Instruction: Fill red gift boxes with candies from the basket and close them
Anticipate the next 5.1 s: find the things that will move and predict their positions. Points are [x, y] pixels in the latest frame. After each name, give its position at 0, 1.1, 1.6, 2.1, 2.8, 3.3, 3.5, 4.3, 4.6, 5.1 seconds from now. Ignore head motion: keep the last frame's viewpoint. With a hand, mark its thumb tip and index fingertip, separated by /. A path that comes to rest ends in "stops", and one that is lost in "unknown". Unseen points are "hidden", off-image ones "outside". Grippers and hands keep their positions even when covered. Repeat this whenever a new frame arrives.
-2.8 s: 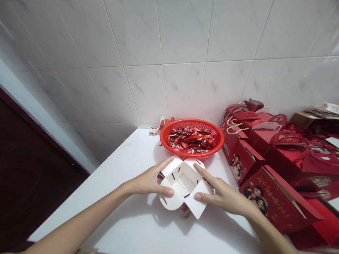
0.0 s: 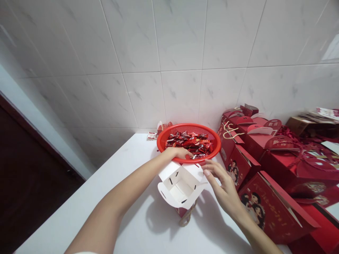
left hand: [186, 164]/[194, 162] [188, 164]/[189, 166] [192, 162]/[192, 165] [189, 164]/[191, 165] [188, 160]/[197, 152] [187, 159]/[181, 150] [183, 164]/[183, 151] [181, 162]/[180, 156] [182, 161]/[183, 153] [186, 152]/[188, 146]

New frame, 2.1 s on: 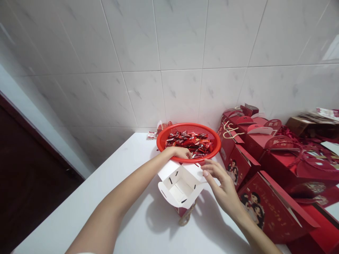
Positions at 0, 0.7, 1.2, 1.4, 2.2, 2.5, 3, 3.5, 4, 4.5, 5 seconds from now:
left hand: [188, 164]/[190, 165] [188, 160]/[197, 152] [186, 159]/[181, 150] [183, 164]/[183, 151] [180, 162]/[180, 155] [182, 160]/[183, 153] [186, 151]/[188, 146] [188, 147]/[185, 144] [188, 150]/[183, 147] [190, 149]/[189, 148] [187, 159]/[192, 155]

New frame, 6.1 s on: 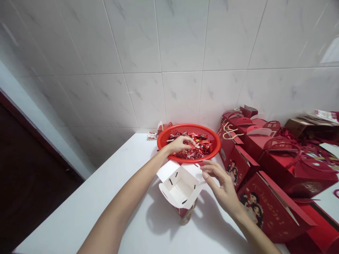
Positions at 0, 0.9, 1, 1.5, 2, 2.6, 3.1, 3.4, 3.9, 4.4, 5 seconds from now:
small red gift box with white interior: [183, 189] [181, 190] [181, 190] [181, 191] [180, 190] [179, 200] stops
red candy packet with white dots and round label: hidden [191, 149] [191, 150] [189, 150] [189, 150] [188, 153] [179, 170] [183, 175] [185, 177] [185, 179] [184, 181]
left hand: [192, 148]/[195, 147] [191, 150]/[193, 147] [191, 150]/[192, 146] [189, 150]/[191, 148] [189, 146]/[192, 147] [189, 147]/[192, 145] [178, 164]/[183, 161] [183, 177]/[189, 166] [182, 177]/[188, 172] [183, 180]/[188, 177] [185, 184]/[189, 185]
right hand: [204, 173]/[200, 171] [202, 180]/[196, 181] [202, 180]/[196, 182] [201, 181]/[195, 183] [199, 180]/[195, 183] [208, 170]/[203, 169] [186, 171]/[188, 170] [193, 168]/[194, 170] [199, 170]/[200, 170] [198, 172]/[199, 172] [196, 173]/[194, 179]

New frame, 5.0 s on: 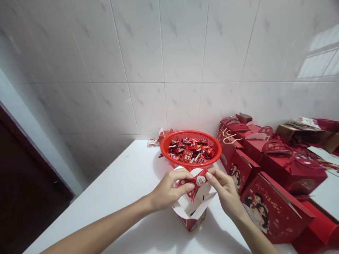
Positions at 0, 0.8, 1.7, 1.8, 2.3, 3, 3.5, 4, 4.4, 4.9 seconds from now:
small red gift box with white interior: [192, 205] [192, 205] [193, 202] [193, 201] [192, 195] [191, 193] stops
red candy packet with white dots and round label: [194, 183] [196, 182] [188, 199] stops
left hand: [196, 186]/[199, 187] [197, 187]/[197, 193] [188, 188]/[194, 177] [186, 188]/[195, 178] [174, 156]/[177, 157] [186, 153]/[189, 150] [187, 150]/[191, 146] [185, 150]/[188, 147] stops
right hand: [206, 174]/[204, 181] [207, 173]/[207, 178] [202, 179]/[199, 178] [203, 180]/[199, 179] [211, 176]/[208, 180] [210, 175]/[208, 180] stops

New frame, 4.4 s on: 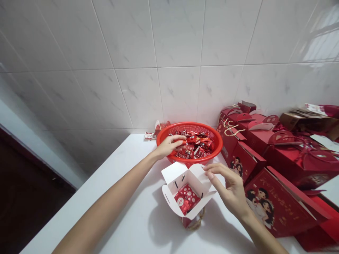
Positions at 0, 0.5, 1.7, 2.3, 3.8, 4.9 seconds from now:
small red gift box with white interior: [188, 195] [188, 195] [181, 202] [184, 198] stops
red candy packet with white dots and round label: [186, 199] [186, 199] [177, 191] [182, 196] [181, 201] [181, 201]
left hand: [185, 142]/[187, 139] [184, 144]/[186, 138] [186, 146]/[186, 139] [187, 144]/[186, 138] [181, 148]/[187, 149] unknown
right hand: [208, 173]/[207, 178] [210, 173]/[208, 179] [199, 213]/[189, 181] [198, 205]/[190, 176] [196, 212]/[188, 178] [195, 210]/[188, 177]

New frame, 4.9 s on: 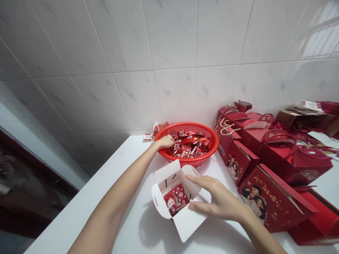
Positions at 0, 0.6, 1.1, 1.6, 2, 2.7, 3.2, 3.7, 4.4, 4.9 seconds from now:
small red gift box with white interior: [179, 198] [178, 198] [179, 198] [179, 202] [178, 199] [178, 198] [179, 203] stops
small red and gold candy: hidden hidden [177, 142] [180, 171] [175, 193] hidden hidden hidden hidden hidden
right hand: [188, 208]/[182, 177] [188, 207]/[181, 178] [188, 207]/[181, 177] [189, 206]/[182, 175] [189, 206]/[182, 173] [185, 186]/[187, 166] [183, 190]/[184, 170] [183, 191]/[184, 171] [184, 187]/[183, 170] [183, 195]/[176, 188]

